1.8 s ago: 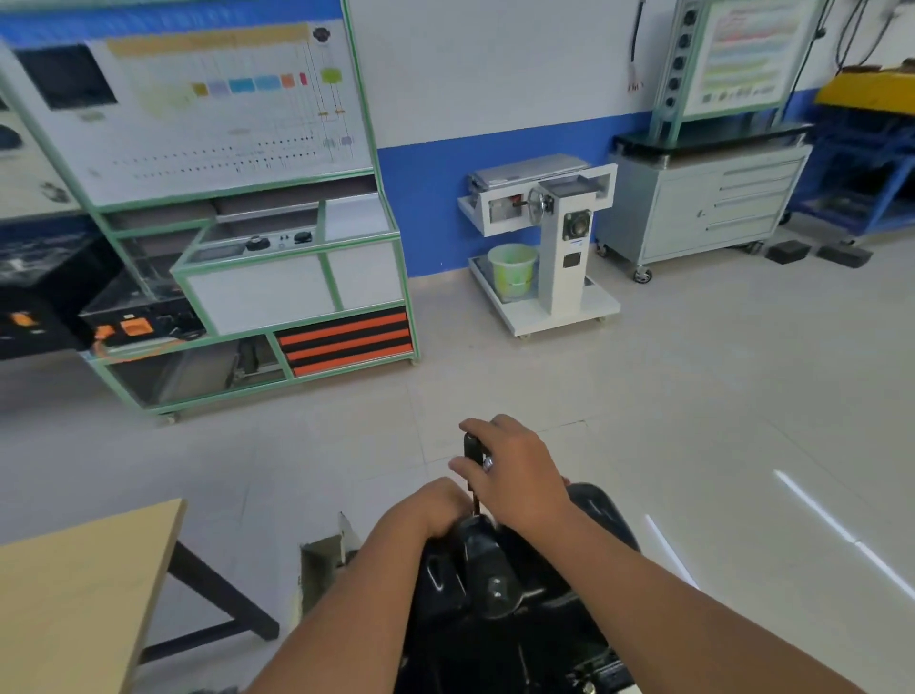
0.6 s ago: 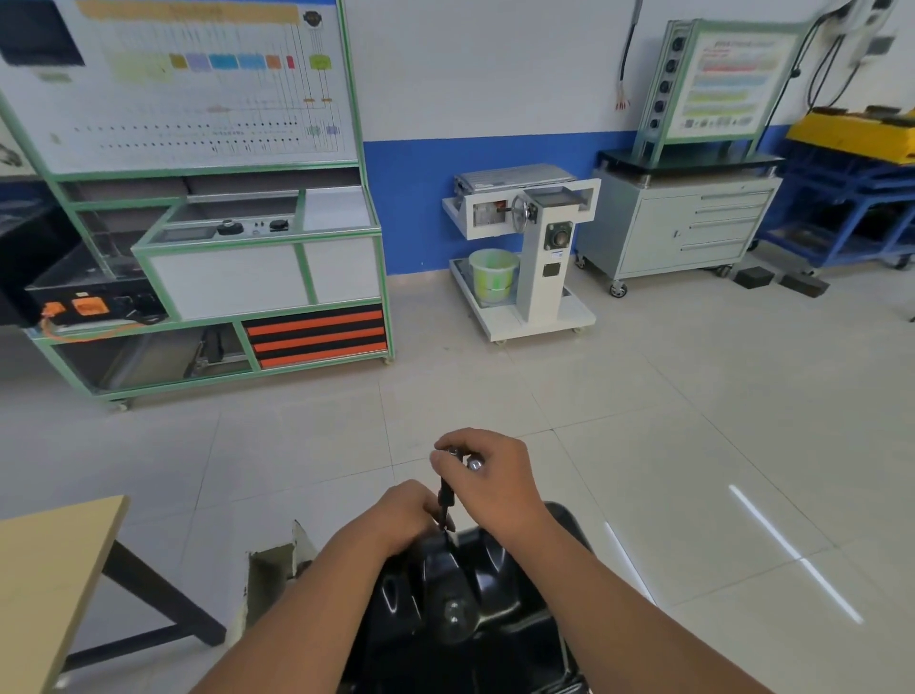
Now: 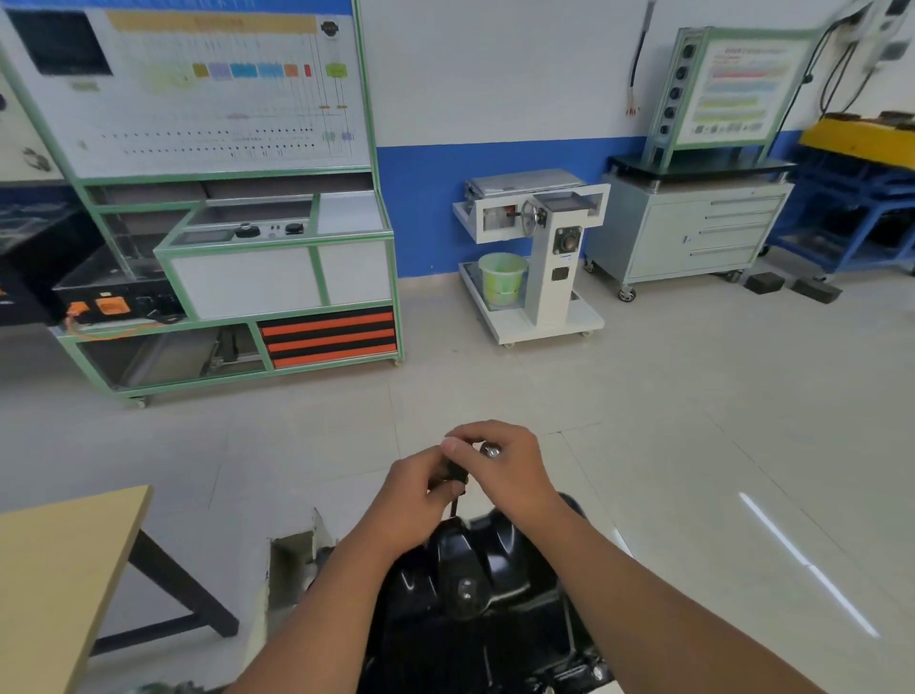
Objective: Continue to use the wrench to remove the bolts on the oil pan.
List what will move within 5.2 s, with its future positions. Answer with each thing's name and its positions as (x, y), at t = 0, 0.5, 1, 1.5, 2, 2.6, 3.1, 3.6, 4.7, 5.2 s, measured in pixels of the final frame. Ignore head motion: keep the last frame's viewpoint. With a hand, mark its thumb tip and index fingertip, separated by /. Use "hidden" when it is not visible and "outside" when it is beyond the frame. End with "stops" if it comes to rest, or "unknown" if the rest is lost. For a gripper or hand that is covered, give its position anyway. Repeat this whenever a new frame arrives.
black-handled socket driver: (456, 475) (452, 473) (458, 476) (451, 482) (444, 483) (468, 481) (479, 469) (498, 450) (490, 443) (490, 443)
red-handled ratchet wrench: (490, 451) hidden hidden hidden hidden hidden (510, 451) (527, 468) (515, 467) (514, 468)
left hand: (456, 484)/(470, 461) (463, 492)/(465, 481) (465, 491)/(465, 491) (471, 496)/(468, 482) (472, 502)/(469, 495) (428, 533)/(452, 528) (439, 542)/(453, 531) (446, 532)/(454, 534) (450, 538)/(462, 540) (449, 541)/(458, 542)
right hand: (449, 444)/(444, 439) (447, 455)/(442, 449) (470, 459)/(455, 463) (432, 454)/(466, 455) (438, 463)/(447, 459) (468, 480)/(456, 459) (477, 465)/(472, 427) (495, 440)/(505, 414) (477, 422)/(494, 411) (478, 422)/(497, 413)

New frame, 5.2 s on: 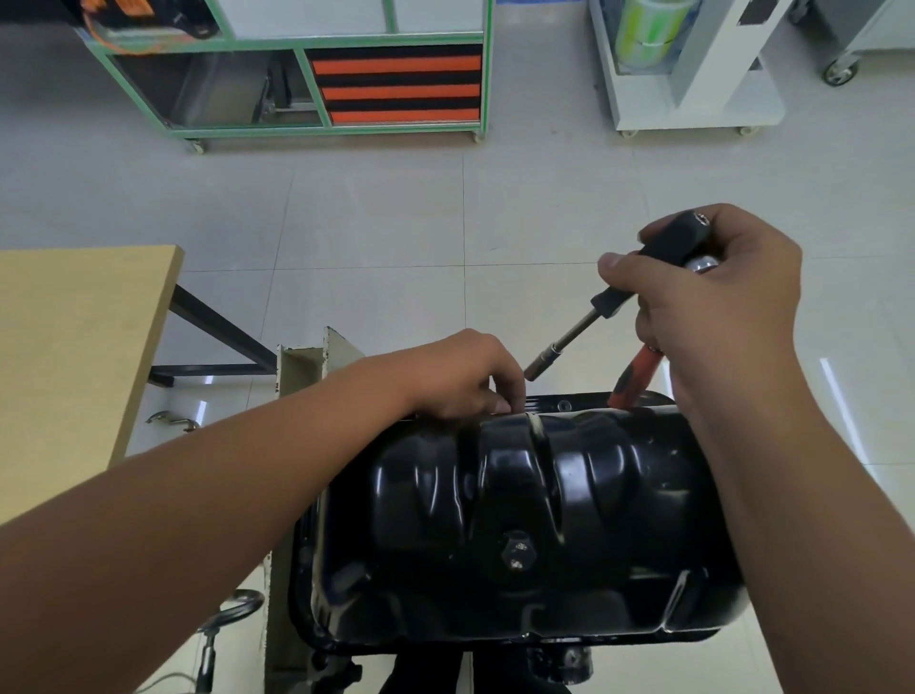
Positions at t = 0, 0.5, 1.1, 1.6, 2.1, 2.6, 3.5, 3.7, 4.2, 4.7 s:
black-handled socket driver: (613, 298) (610, 299) (612, 299) (617, 299) (613, 299) (518, 307) (448, 285) (473, 265) (478, 264) (484, 266)
red-handled ratchet wrench: (649, 355) (645, 357) (646, 356) (653, 356) (649, 354) (573, 355) (490, 331) (507, 319) (512, 316) (516, 315)
left hand: (501, 406)/(514, 411) (505, 406)/(513, 403) (499, 405)/(517, 412) (494, 408)/(517, 414) (480, 410)/(501, 416) (367, 389)/(359, 404) (344, 412)/(394, 407) (355, 404)/(421, 417) (353, 403)/(381, 413) (352, 405)/(370, 416)
right hand: (602, 254)/(645, 242) (599, 259)/(640, 245) (599, 262)/(641, 244) (606, 262)/(652, 248) (602, 263)/(649, 251) (491, 256)/(532, 249) (433, 241)/(468, 234) (467, 222)/(509, 214) (476, 220)/(515, 212) (479, 224)/(519, 213)

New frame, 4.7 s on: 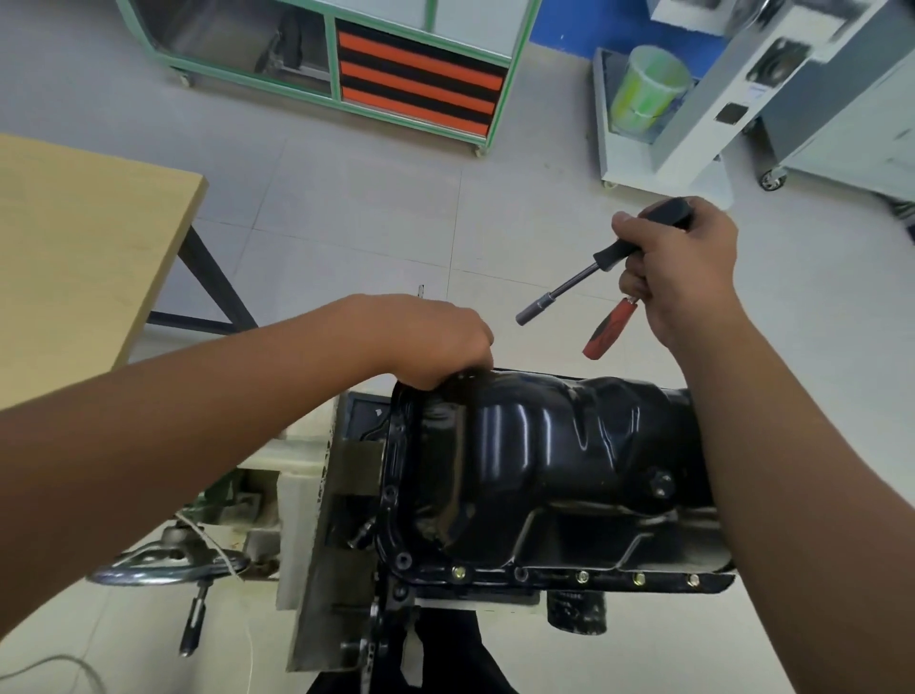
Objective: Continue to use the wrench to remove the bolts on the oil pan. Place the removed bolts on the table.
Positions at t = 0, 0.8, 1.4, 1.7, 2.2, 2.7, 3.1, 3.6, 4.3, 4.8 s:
black-handled socket driver: (605, 260) (587, 272) (586, 275) (587, 275) (589, 273) (593, 269) (618, 260) (449, 141) outside outside
red-handled ratchet wrench: (625, 308) (609, 320) (608, 322) (610, 320) (610, 321) (613, 317) (626, 322) (485, 262) outside outside
handful of small bolts: hidden (441, 365) (444, 342) (446, 329) (450, 305) (523, 213) outside outside outside outside
left hand: (441, 364)/(456, 377) (427, 368)/(441, 378) (403, 375)/(412, 380) (420, 376)/(428, 379) (446, 320)/(459, 310) (547, 176)/(546, 199) outside outside outside outside
right hand: (614, 225)/(652, 223) (595, 234)/(633, 235) (592, 240)/(629, 239) (593, 240)/(626, 238) (595, 241)/(626, 240) (602, 235)/(634, 236) (641, 223)/(672, 236) (476, 53)/(537, 63) outside outside

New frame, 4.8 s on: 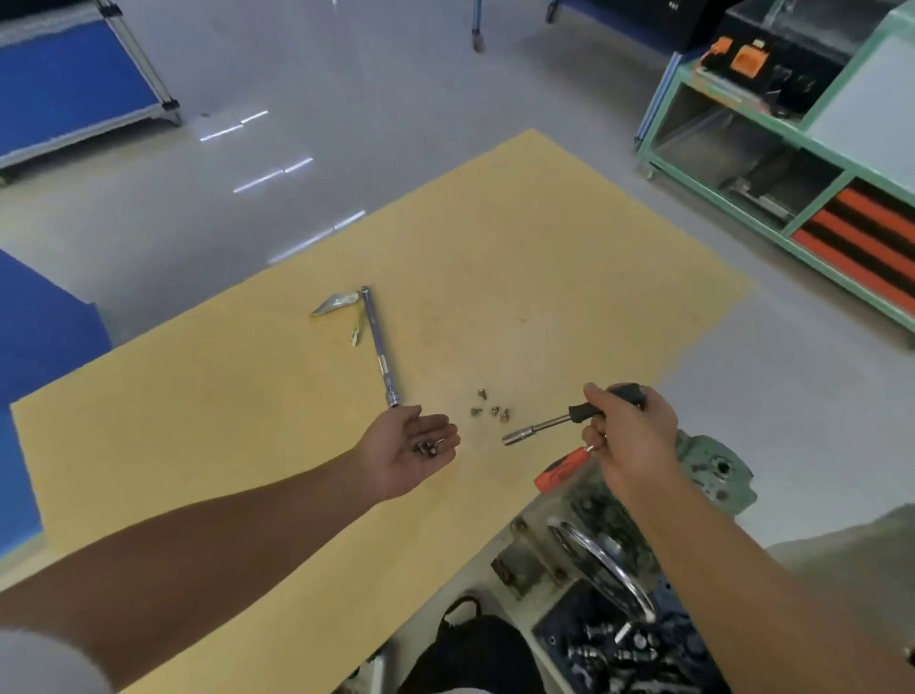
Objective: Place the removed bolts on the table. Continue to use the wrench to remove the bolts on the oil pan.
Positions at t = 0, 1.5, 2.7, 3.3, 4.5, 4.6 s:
black-handled socket driver: (575, 415) (555, 455) outside hidden hidden hidden
red-handled ratchet wrench: (578, 458) (537, 490) outside hidden outside outside
handful of small bolts: (427, 448) (471, 451) hidden hidden hidden hidden
left hand: (422, 416)/(451, 433) (467, 433)/(479, 453) (859, 501)/(862, 508) unknown
right hand: (585, 392)/(607, 396) (582, 446)/(587, 456) outside unknown

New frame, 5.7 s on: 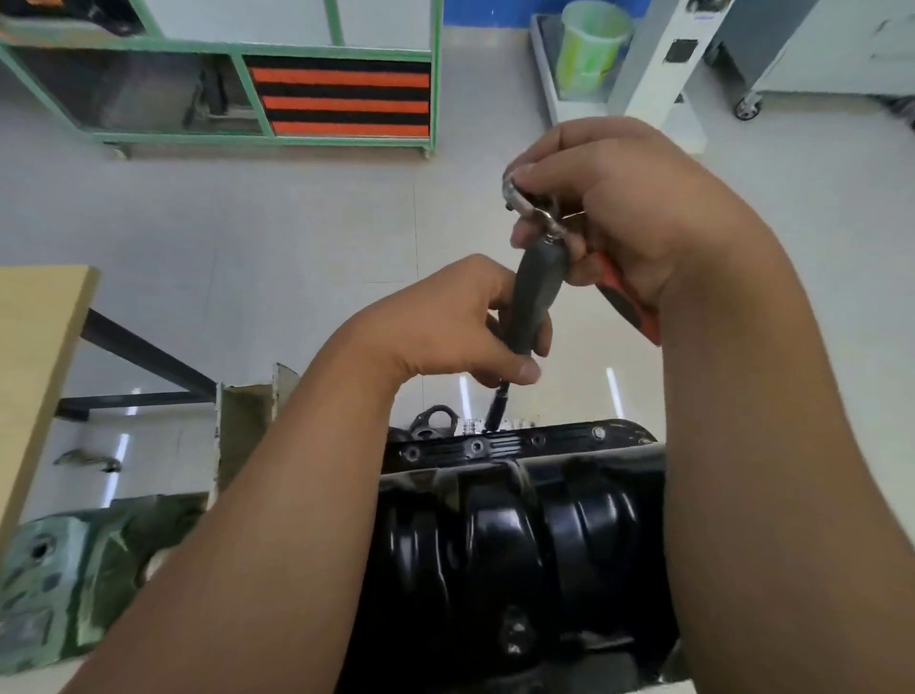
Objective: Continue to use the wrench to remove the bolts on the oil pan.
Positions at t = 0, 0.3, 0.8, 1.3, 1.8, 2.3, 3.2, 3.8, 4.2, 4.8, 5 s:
black-handled socket driver: (520, 332) (542, 346) (624, 357) (642, 387) (646, 388) (659, 388) (639, 380) (671, 387) hidden hidden hidden
red-handled ratchet wrench: (598, 265) (620, 287) (689, 278) (791, 321) (843, 502) (892, 497) (867, 453) (876, 441) outside outside outside
left hand: (525, 375)/(535, 354) (540, 381)/(552, 363) (623, 388)/(639, 372) (628, 427)/(662, 413) (649, 420)/(669, 415) (648, 417)/(675, 425) (648, 414)/(640, 402) (676, 440)/(692, 434) (721, 420)/(793, 448) (696, 414)/(719, 432) (699, 415)/(708, 418)
right hand: (526, 191)/(515, 194) (534, 236)/(522, 235) (623, 219)/(603, 216) (759, 224)/(749, 219) (769, 393)/(762, 377) (804, 380)/(784, 360) (800, 373)/(764, 349) (802, 367)/(755, 355) (767, 339)/(777, 378) (738, 347)/(763, 380) (739, 348)/(774, 380)

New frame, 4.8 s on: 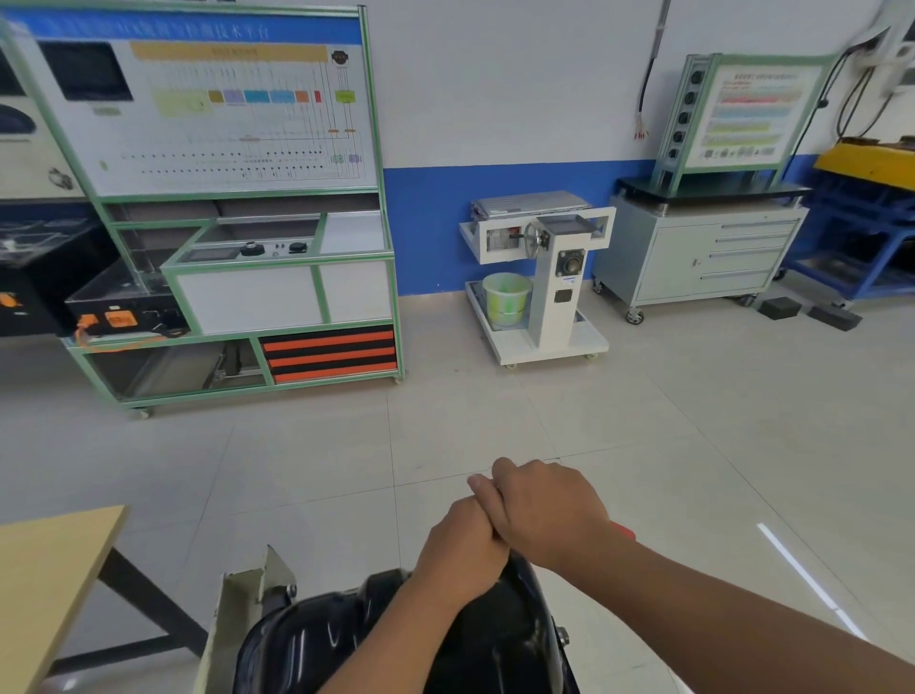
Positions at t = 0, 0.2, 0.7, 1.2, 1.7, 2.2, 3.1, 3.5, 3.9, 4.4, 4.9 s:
red-handled ratchet wrench: (619, 531) (616, 510) (610, 563) (534, 524) (530, 496) (505, 487) (510, 481) (542, 482) (541, 545) (528, 546) (549, 523)
left hand: (498, 523)/(513, 532) (503, 524)/(511, 527) (504, 519)/(510, 518) (497, 515)/(501, 503) (513, 516)/(509, 503) (503, 512)/(505, 490) (506, 520)/(502, 500) (506, 522)/(506, 502) (489, 522)/(508, 498) (492, 514)/(505, 491) (502, 512)/(490, 501)
right hand: (474, 478)/(510, 495) (476, 478)/(511, 493) (472, 478)/(500, 499) (512, 538)/(491, 494) (556, 508)/(536, 511) (517, 512)/(519, 508) (530, 490)/(508, 482) (518, 496)/(501, 482) (490, 509)/(481, 486) (495, 488)/(479, 484) (505, 449)/(499, 449)

